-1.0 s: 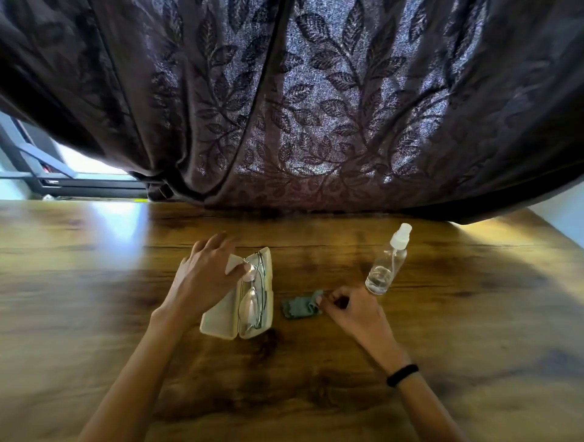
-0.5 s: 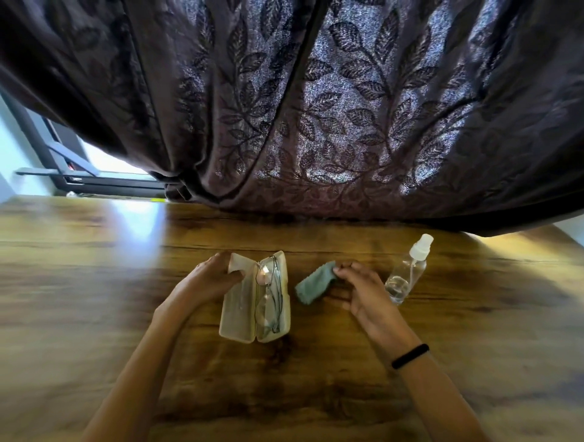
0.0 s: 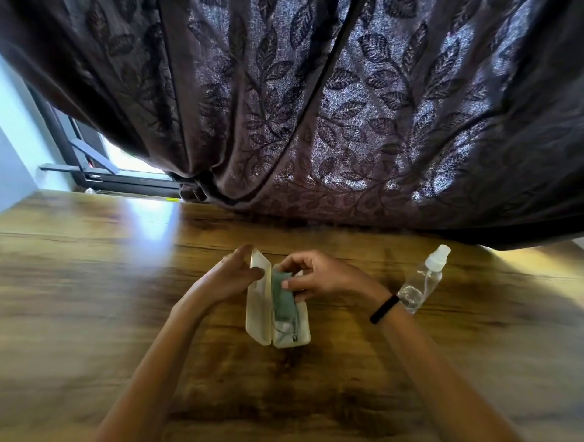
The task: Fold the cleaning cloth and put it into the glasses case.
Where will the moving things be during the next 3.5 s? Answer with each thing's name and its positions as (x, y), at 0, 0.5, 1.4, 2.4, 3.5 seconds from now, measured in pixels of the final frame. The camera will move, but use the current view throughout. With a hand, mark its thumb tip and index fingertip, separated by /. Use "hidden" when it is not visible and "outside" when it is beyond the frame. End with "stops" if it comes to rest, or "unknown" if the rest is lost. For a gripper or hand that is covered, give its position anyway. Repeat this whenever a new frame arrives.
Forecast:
translucent white glasses case: (275, 306) (280, 305) (295, 308) (305, 320) (305, 320)
clear spray bottle with white nozzle: (422, 282) (422, 282) (422, 282) (422, 282) (316, 237)
left hand: (262, 269)/(255, 244) (264, 261)/(263, 245) (298, 272)/(283, 248) (342, 261)/(332, 229) (321, 243)/(313, 236)
right hand: (281, 283)/(273, 271) (304, 264)/(299, 256) (295, 291)/(300, 278) (375, 289)/(373, 288) (318, 245)/(323, 236)

